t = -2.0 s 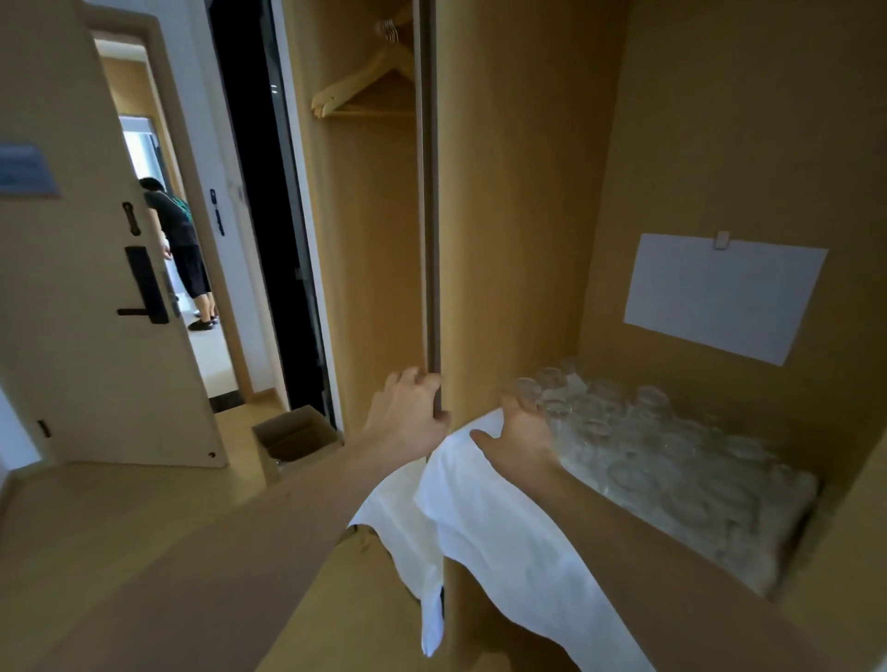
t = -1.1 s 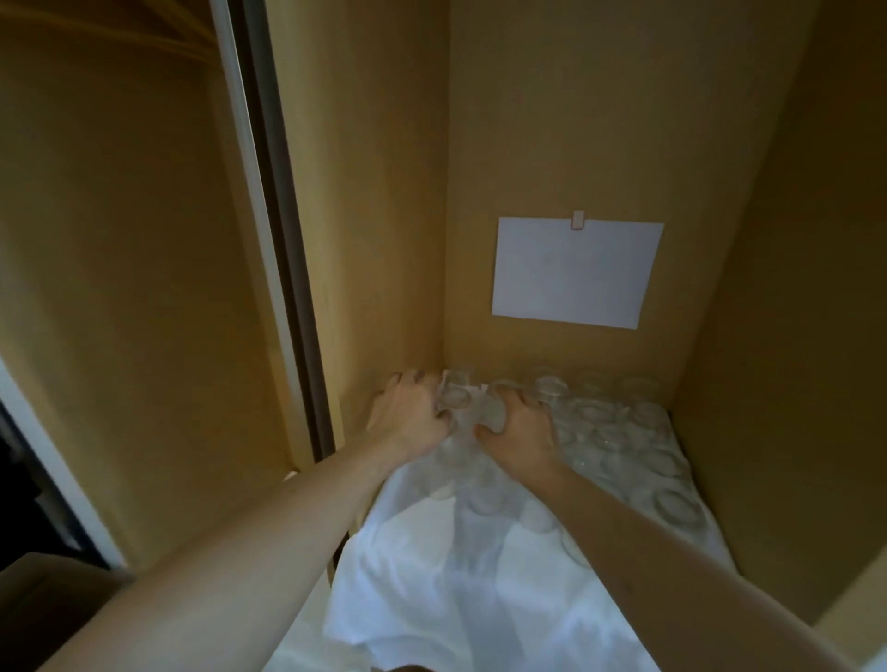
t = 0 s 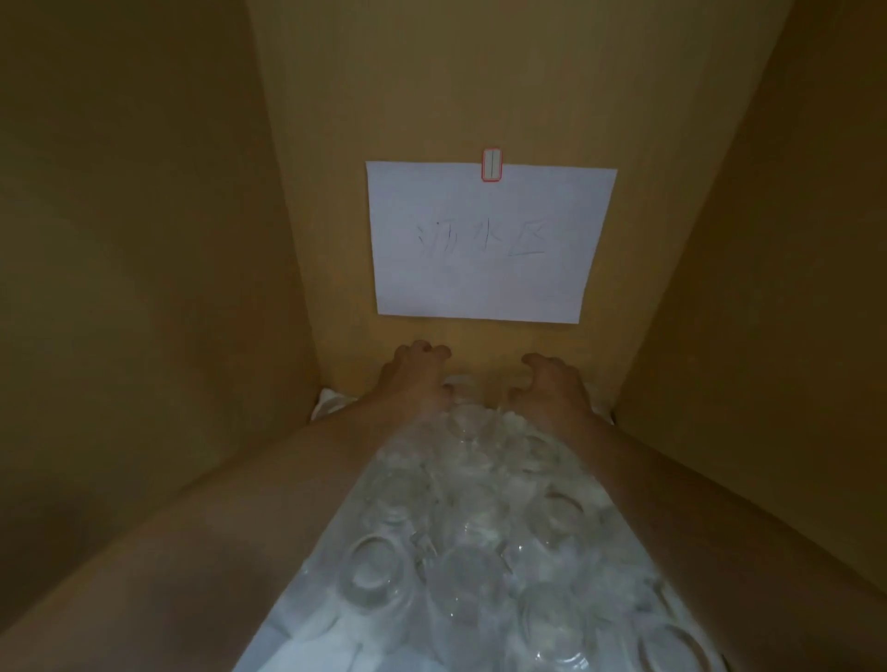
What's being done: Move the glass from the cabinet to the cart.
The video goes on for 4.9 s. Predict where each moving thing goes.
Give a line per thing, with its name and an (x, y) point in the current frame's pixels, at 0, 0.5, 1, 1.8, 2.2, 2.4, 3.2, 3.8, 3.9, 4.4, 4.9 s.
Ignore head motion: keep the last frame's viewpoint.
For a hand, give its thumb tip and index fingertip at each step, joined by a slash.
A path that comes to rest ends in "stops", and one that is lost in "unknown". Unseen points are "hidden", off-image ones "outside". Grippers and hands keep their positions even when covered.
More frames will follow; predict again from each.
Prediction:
dimpled glass mug: hidden (464, 392) (465, 391) (452, 353) (418, 295) (408, 279) (323, 573) hidden hidden hidden hidden
dimpled glass mug: hidden (511, 394) (512, 397) (531, 364) (566, 336) (547, 315) outside hidden hidden hidden hidden
left hand: (451, 387)/(444, 351) (451, 410)/(473, 378) (460, 417)/(479, 386) (444, 379)/(456, 313) (441, 313)/(393, 257) (405, 290)/(364, 265) unknown
right hand: (509, 394)/(526, 359) (508, 429)/(507, 386) (515, 438)/(504, 383) (524, 393)/(528, 330) (527, 329)/(607, 297) (561, 312)/(603, 327) outside/(731, 659) unknown

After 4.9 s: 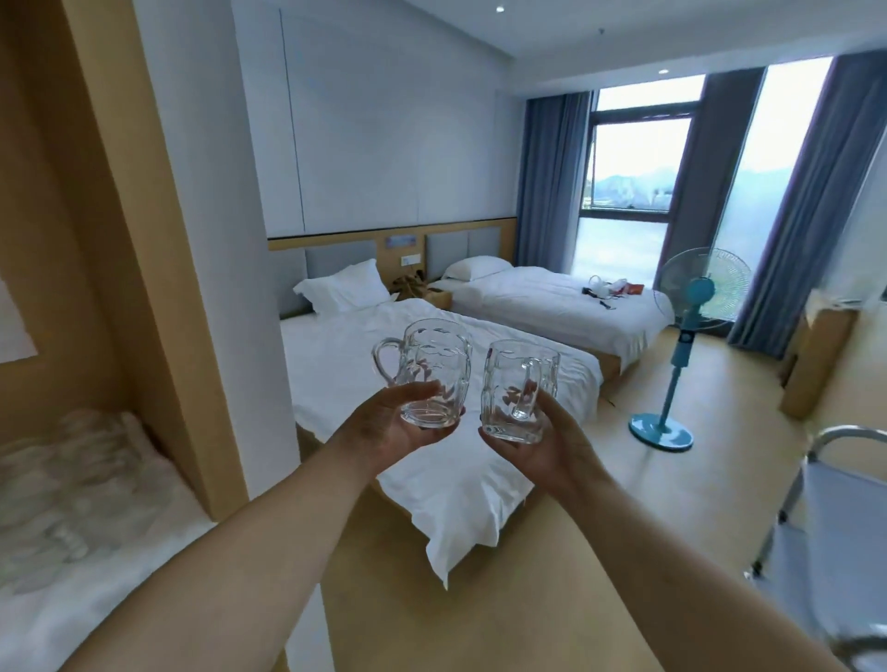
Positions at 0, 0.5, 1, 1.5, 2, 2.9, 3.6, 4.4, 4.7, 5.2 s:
dimpled glass mug: (434, 373) (534, 339) (602, 341) (680, 341) (752, 346) (861, 379) outside outside outside outside
dimpled glass mug: (518, 392) (589, 352) (642, 354) (728, 354) (806, 360) outside outside outside outside outside
left hand: (449, 397)/(444, 376) (535, 342)/(548, 347) (599, 340)/(613, 348) (682, 340)/(689, 347) (756, 340)/(761, 350) (856, 374)/(865, 383) outside outside outside outside
right hand: (520, 394)/(498, 389) (590, 354)/(581, 353) (640, 352)/(640, 358) (722, 351)/(726, 363) (802, 363)/(795, 365) (879, 400)/outside outside outside outside outside

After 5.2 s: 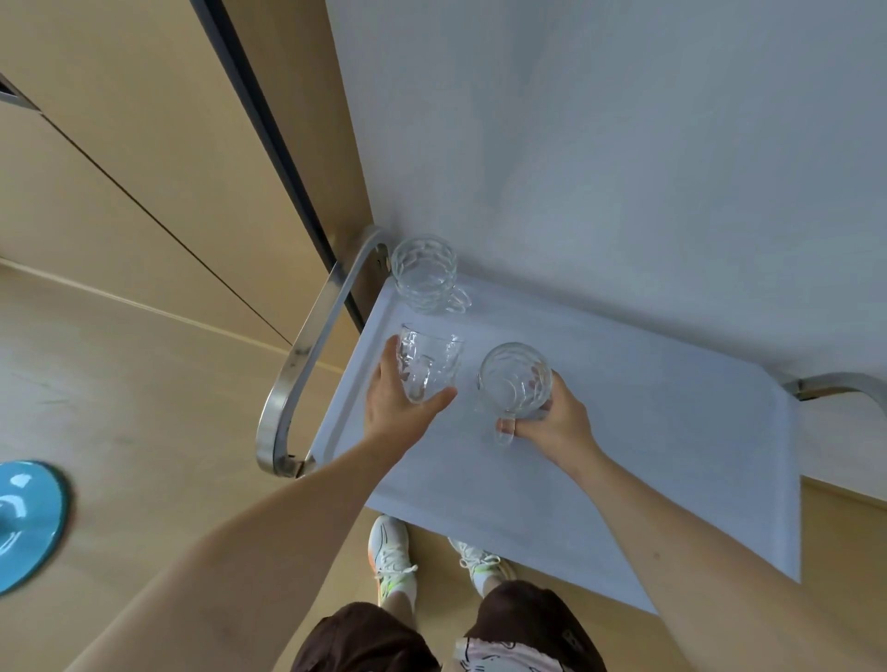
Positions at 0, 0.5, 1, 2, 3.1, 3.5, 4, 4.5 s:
dimpled glass mug: (427, 363) (430, 366) (430, 391) (407, 401) (407, 401) (407, 401) (424, 397) (556, 352)
dimpled glass mug: (514, 384) (516, 385) (519, 385) (522, 349) (485, 289) stops
left hand: (455, 389)/(396, 335) (453, 397)/(396, 341) (451, 456)/(392, 363) (449, 309)/(421, 229) (425, 307)/(432, 232) (396, 290)/(422, 221) (400, 301)/(415, 241) (479, 319)/(488, 243)
right hand: (495, 427)/(524, 373) (492, 425)/(526, 375) (496, 428)/(532, 378) (497, 368)/(545, 315) (466, 314)/(503, 255) (395, 344)/(440, 329) (396, 425)/(429, 361) (530, 378)/(571, 330)

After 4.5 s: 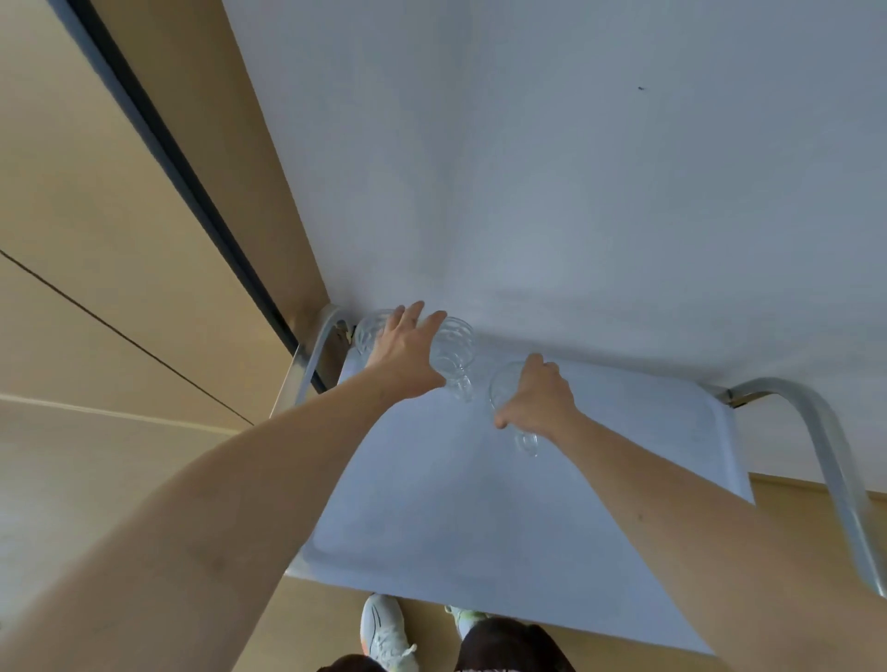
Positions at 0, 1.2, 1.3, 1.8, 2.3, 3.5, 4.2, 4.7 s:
dimpled glass mug: (516, 398) (505, 357) (504, 357) (506, 361) (508, 375) hidden hidden hidden
dimpled glass mug: (449, 351) (457, 349) (457, 350) (454, 350) (447, 381) hidden hidden hidden
left hand: (441, 378)/(439, 309) (470, 378)/(448, 311) (467, 375)/(445, 307) (453, 371)/(435, 309) (502, 357)/(497, 281) outside unknown
right hand: (496, 426)/(526, 375) (497, 387)/(509, 323) (498, 387)/(508, 326) (498, 394)/(514, 316) (543, 393)/(573, 305) outside unknown

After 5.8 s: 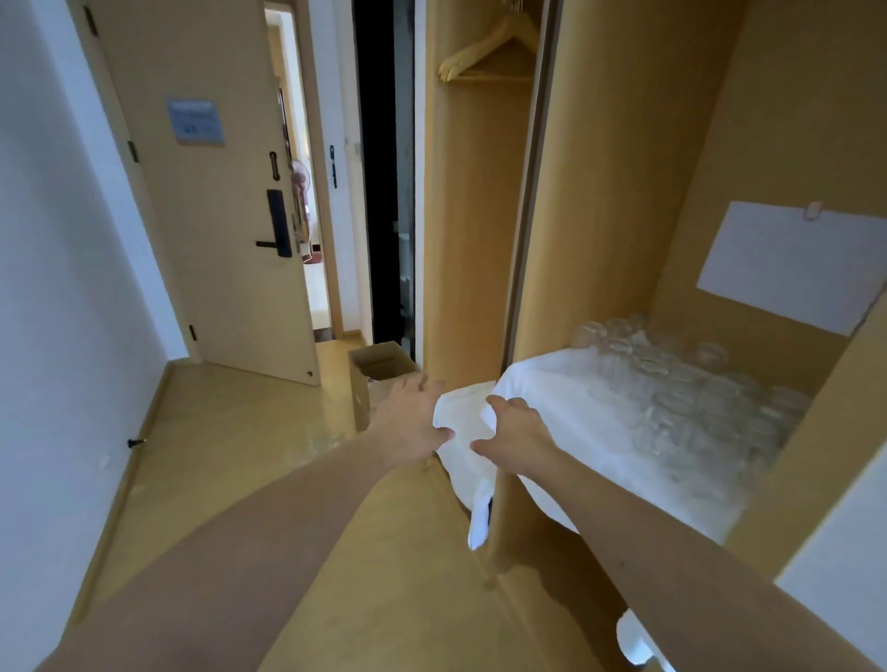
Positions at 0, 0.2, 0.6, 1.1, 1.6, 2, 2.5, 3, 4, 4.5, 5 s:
dimpled glass mug: hidden hidden (816, 407) (816, 407) (816, 407) (814, 408) (811, 410) (796, 407) (726, 298) (725, 296) (731, 279)
tall clear drinking glass: hidden hidden (638, 327) (638, 327) (638, 327) (638, 327) (638, 327) (638, 327) (636, 332) (636, 338) (648, 310)
left hand: (452, 432)/(443, 385) (477, 410)/(469, 369) (529, 370)/(531, 339) (581, 330)/(592, 310) (669, 336)/(686, 315) (724, 353)/(744, 330) (741, 355)/(761, 337) (734, 348)/(751, 332) (652, 327)/(666, 312) (637, 337)/(655, 326) (647, 304)/(668, 285)
right hand: (470, 438)/(489, 395) (494, 423)/(512, 388) (539, 380)/(562, 358) (585, 334)/(614, 328) (682, 344)/(712, 340) (758, 365)/(796, 364) (770, 399)/(811, 389) (773, 400)/(803, 383) (730, 284)/(732, 295) (719, 286)/(726, 296) (732, 270)/(729, 277)

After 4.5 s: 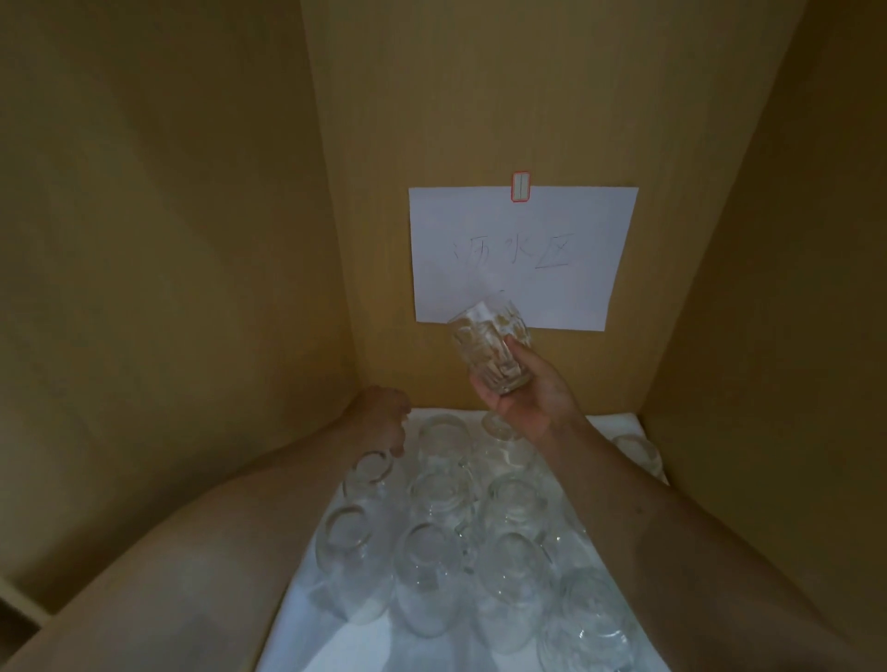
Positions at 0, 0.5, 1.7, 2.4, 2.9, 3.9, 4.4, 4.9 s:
dimpled glass mug: (493, 345) (504, 327) (659, 428) outside hidden hidden hidden hidden
tall clear drinking glass: (384, 434) (384, 394) (489, 321) (848, 642) hidden hidden hidden hidden
left hand: (402, 453)/(404, 408) (395, 402)/(394, 348) (501, 332)/(496, 340) outside/(873, 652) unknown
right hand: (495, 343)/(488, 341) (517, 321)/(497, 322) (645, 454)/(617, 421) unknown

